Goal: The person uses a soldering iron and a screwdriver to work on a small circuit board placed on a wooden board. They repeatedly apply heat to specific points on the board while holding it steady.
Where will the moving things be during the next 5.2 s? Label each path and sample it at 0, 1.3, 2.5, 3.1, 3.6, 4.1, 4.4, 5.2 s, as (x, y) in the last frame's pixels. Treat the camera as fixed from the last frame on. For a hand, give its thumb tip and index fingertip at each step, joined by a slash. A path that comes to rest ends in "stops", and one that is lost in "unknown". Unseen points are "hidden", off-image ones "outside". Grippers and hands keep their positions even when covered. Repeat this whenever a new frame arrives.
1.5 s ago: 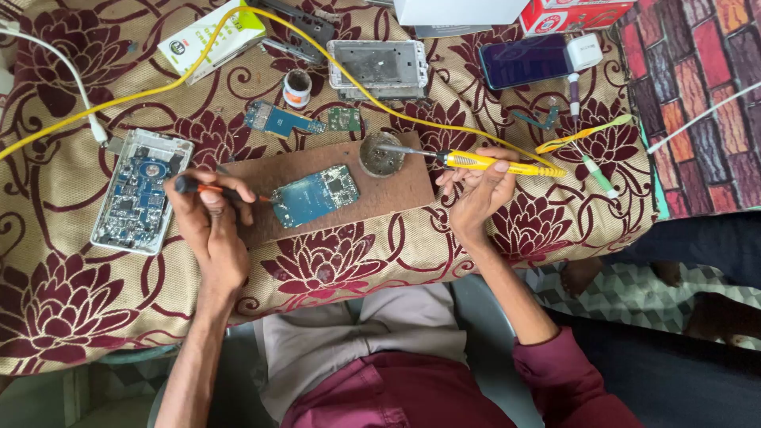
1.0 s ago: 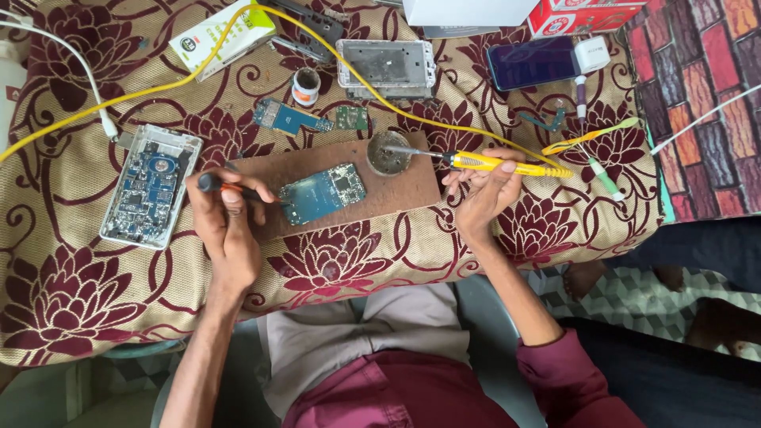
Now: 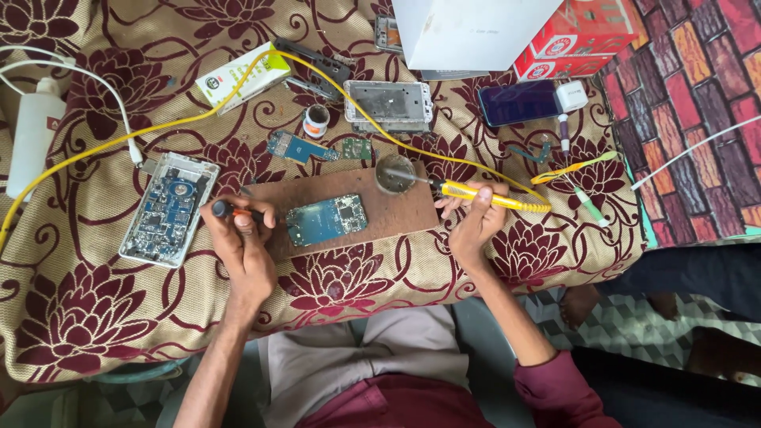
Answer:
yellow soldering iron: (466, 191) (471, 187) (466, 194) (476, 197) (473, 198) (480, 197) (452, 218) (436, 212)
right hand: (484, 190)/(469, 187) (492, 189)/(474, 182) (485, 180)/(469, 186) (497, 188)/(482, 195) (494, 188)/(477, 193) (514, 188)/(492, 187) (466, 209)/(459, 211) (448, 207)/(435, 206)

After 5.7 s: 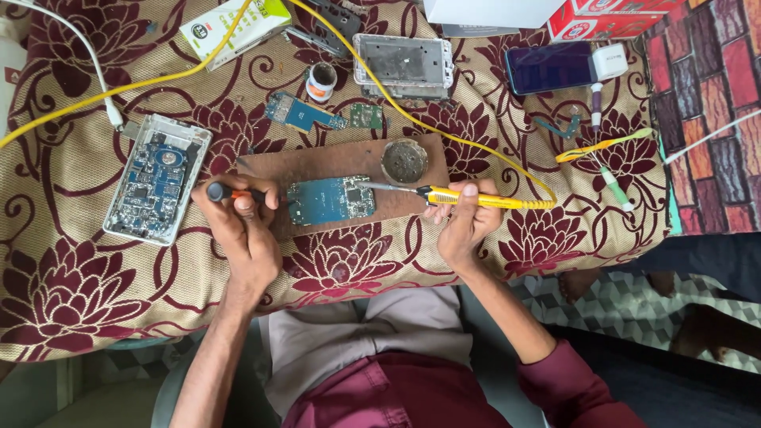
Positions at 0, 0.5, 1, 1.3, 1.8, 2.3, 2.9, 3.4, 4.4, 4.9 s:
yellow soldering iron: (453, 196) (452, 195) (447, 194) (444, 180) (433, 183) (440, 180) (441, 175) (443, 178) (454, 203) (442, 208)
right hand: (470, 188)/(454, 191) (468, 189)/(450, 189) (462, 186)/(446, 186) (452, 164)/(443, 172) (437, 164)/(466, 174) (450, 158)/(450, 189) (446, 159)/(448, 181) (451, 162)/(447, 185) (469, 194)/(454, 200) (450, 193)/(450, 209)

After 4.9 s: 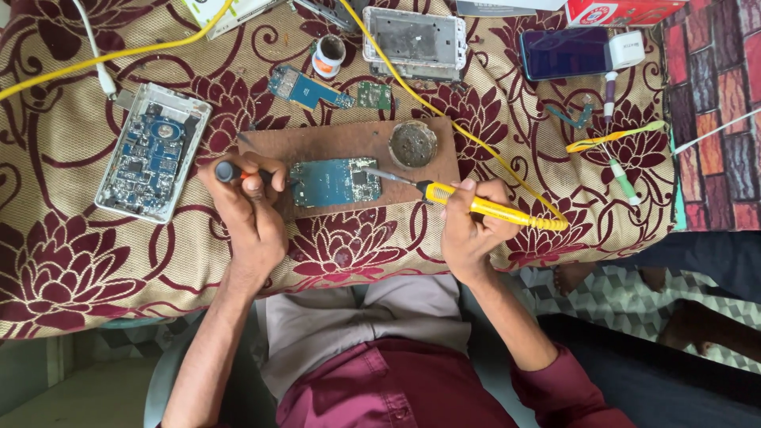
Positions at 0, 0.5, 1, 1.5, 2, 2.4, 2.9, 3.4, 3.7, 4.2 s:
yellow soldering iron: (454, 197) (456, 186) (456, 183) (479, 184) (481, 219) (484, 221) (481, 222) (477, 223) (475, 228) (471, 238)
right hand: (463, 183)/(462, 199) (467, 169)/(466, 193) (457, 167)/(461, 183) (507, 171)/(480, 181) (505, 214)/(483, 214) (510, 218)/(491, 216) (509, 217)/(490, 214) (503, 221)/(488, 215) (495, 228)/(487, 221) (484, 242)/(484, 231)

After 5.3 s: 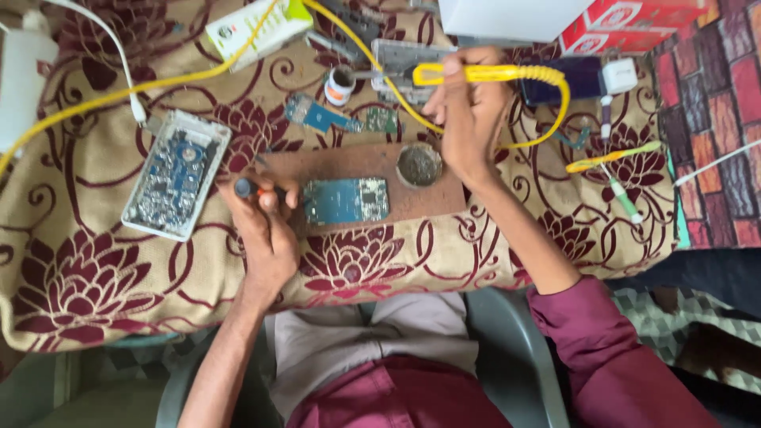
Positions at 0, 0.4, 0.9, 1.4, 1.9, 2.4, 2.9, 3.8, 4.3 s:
yellow soldering iron: (440, 75) (406, 60) (407, 52) (395, 45) (389, 40) (385, 42) (519, 134) (483, 215) (483, 208)
right hand: (455, 62)/(448, 72) (401, 47)/(402, 59) (400, 40)/(401, 54) (387, 33)/(390, 49) (379, 31)/(384, 48) (379, 30)/(383, 44) (570, 102)/(539, 118) (506, 216)/(485, 211) (508, 205)/(484, 201)

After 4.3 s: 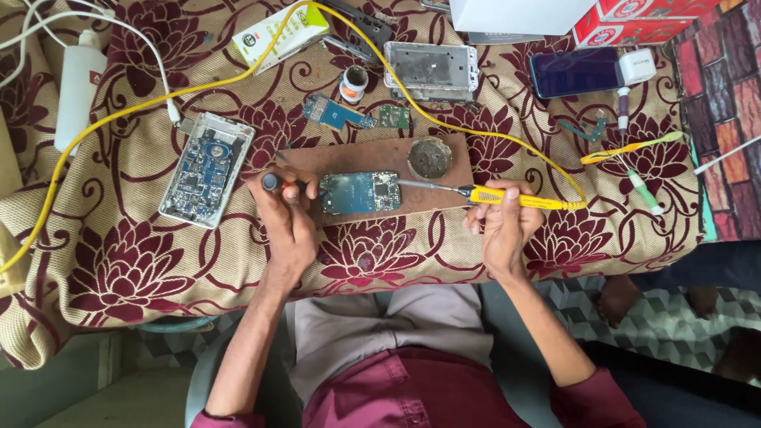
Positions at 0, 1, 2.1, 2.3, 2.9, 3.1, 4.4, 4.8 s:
yellow soldering iron: (490, 196) (497, 212) (492, 215) (486, 214) (479, 198) (479, 193) (437, 182) (445, 161)
right hand: (514, 191)/(491, 189) (518, 204)/(505, 205) (509, 204)/(501, 208) (497, 201)/(495, 209) (488, 175)/(497, 206) (484, 169)/(493, 201) (413, 173)/(432, 183) (426, 143)/(446, 168)

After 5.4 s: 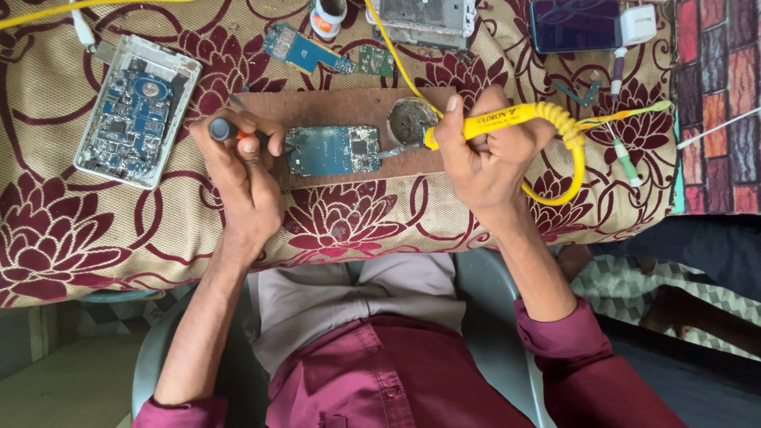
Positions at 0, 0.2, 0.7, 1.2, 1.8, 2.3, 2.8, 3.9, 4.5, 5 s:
yellow soldering iron: (461, 130) (465, 145) (464, 139) (455, 139) (462, 127) (462, 136) (460, 137) (458, 141) (458, 146) (464, 145)
right hand: (449, 100)/(471, 142) (457, 116)/(471, 160) (451, 115)/(471, 149) (439, 120)/(458, 150) (453, 108)/(456, 134) (464, 115)/(455, 138) (465, 119)/(446, 138) (459, 129)/(437, 138) (459, 130)/(441, 134) (455, 129)/(455, 153)

